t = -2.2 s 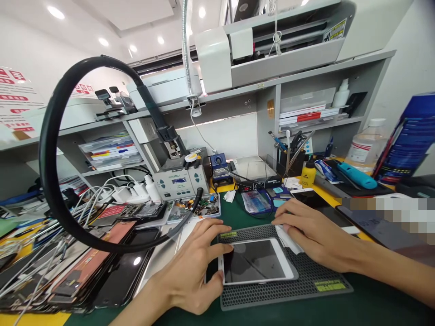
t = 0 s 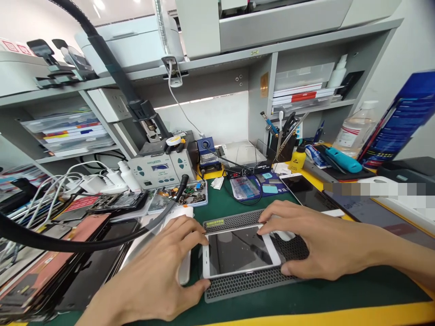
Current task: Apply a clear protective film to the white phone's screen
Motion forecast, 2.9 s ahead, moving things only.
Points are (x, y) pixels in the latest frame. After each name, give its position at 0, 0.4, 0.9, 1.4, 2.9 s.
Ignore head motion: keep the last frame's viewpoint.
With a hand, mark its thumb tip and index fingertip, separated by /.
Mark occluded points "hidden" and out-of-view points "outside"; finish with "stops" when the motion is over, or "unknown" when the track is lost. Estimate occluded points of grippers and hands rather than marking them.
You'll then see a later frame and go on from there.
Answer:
small white cleaning wipe: (285, 235) (285, 235) (277, 227) (272, 257) (227, 251)
left hand: (198, 278)/(207, 252) (200, 275)/(210, 248) (215, 275)/(227, 246) outside/(234, 285) unknown
right hand: (286, 270)/(260, 236) (281, 237)/(266, 221) (279, 219)/(285, 225) (291, 301)/(265, 266) (237, 286)/(219, 252)

